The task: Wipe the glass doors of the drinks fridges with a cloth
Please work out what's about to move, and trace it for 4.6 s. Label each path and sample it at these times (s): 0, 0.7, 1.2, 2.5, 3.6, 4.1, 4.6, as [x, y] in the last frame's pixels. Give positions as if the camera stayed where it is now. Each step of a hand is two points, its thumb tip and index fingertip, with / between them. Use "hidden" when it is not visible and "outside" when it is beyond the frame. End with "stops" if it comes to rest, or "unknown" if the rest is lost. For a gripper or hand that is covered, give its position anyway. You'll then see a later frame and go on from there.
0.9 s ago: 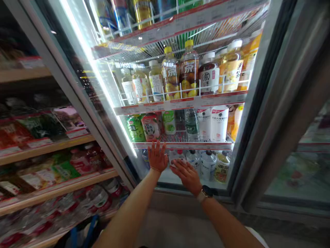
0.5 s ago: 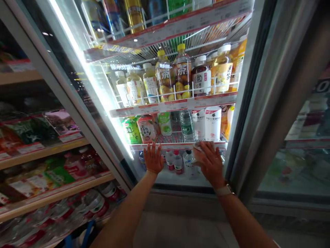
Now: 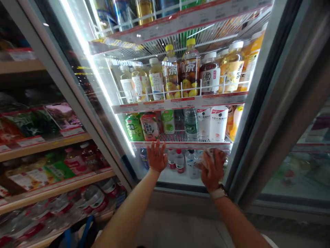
light grey cleaning cloth: [211, 157] [186, 151] [187, 146] [173, 165] [173, 167] [206, 144] [179, 159]
right hand: [206, 162]/[206, 153] [188, 157]/[180, 150] [180, 152]/[183, 141] [177, 170]/[167, 165] [177, 173]/[168, 170] [206, 152]/[200, 142] [181, 165]/[172, 159]

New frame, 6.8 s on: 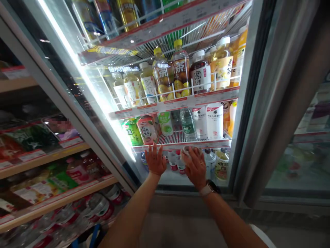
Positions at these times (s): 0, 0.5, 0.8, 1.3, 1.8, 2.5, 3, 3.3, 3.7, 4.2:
light grey cleaning cloth: [189, 152] [191, 152] [232, 138] [172, 161] [207, 145] [179, 143] [184, 158] [218, 136] [173, 165] [204, 141]
right hand: [187, 161]/[181, 154] [193, 159]/[184, 154] [221, 140]/[235, 129] [176, 167]/[166, 164] [204, 151]/[200, 143] [182, 151]/[171, 144] [187, 163]/[177, 160] [209, 143]/[210, 132] [175, 173]/[166, 170] [202, 148]/[195, 143]

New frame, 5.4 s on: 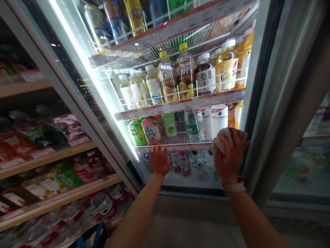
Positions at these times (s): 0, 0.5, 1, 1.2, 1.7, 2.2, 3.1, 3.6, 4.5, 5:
light grey cleaning cloth: [226, 140] [179, 164] [218, 140] [228, 140] [180, 163] [232, 142] [218, 142] [197, 154] [229, 146] [179, 168]
right hand: [219, 145]/[220, 136] [184, 170]/[175, 166] [212, 147]/[208, 140] [218, 144]/[226, 134] [184, 171]/[173, 169] [225, 147]/[232, 136] [214, 149]/[211, 141] [196, 161]/[190, 154] [219, 152]/[225, 142] [182, 174]/[173, 173]

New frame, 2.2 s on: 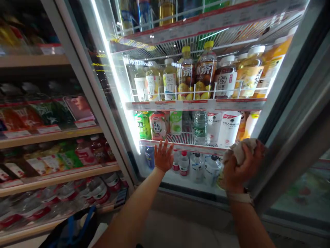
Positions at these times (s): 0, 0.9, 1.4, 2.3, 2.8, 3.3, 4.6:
light grey cleaning cloth: [242, 150] [228, 148] [203, 156] [239, 153] [181, 167] [245, 147] [243, 147]
right hand: [234, 154]/[244, 144] [222, 154]/[221, 146] [200, 163]/[196, 155] [226, 158]/[235, 149] [183, 173]/[175, 170] [233, 149]/[248, 139] [233, 153]/[249, 141]

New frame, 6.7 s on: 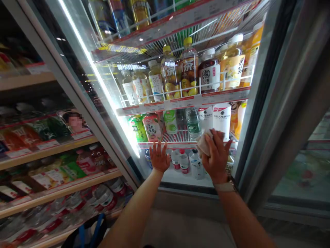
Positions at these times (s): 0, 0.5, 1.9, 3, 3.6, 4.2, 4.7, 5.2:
light grey cleaning cloth: [208, 142] [179, 153] [173, 158] [173, 160] [217, 139] [175, 159] [218, 136] [174, 159]
right hand: [205, 148]/[206, 135] [182, 160]/[172, 151] [175, 166]/[165, 161] [176, 166]/[167, 162] [208, 145]/[216, 134] [177, 167]/[166, 162] [208, 144]/[219, 131] [177, 166]/[167, 161]

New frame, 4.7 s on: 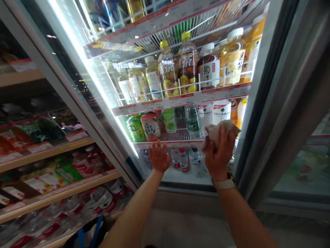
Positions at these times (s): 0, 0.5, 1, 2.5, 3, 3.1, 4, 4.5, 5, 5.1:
light grey cleaning cloth: [219, 134] [174, 158] [220, 137] [179, 156] [229, 131] [224, 133] [195, 145] [225, 128] [193, 155] [198, 149]
left hand: [168, 153]/[165, 144] [168, 154]/[165, 144] [168, 154]/[165, 144] [170, 156]/[166, 145] [182, 144]/[179, 130] stops
right hand: [209, 142]/[221, 128] [177, 165]/[167, 161] [215, 145]/[217, 133] [180, 162]/[169, 157] [220, 141]/[220, 127] [218, 141]/[220, 127] [196, 154]/[185, 149] [217, 137]/[222, 123] [197, 163]/[183, 158] [202, 158]/[189, 151]

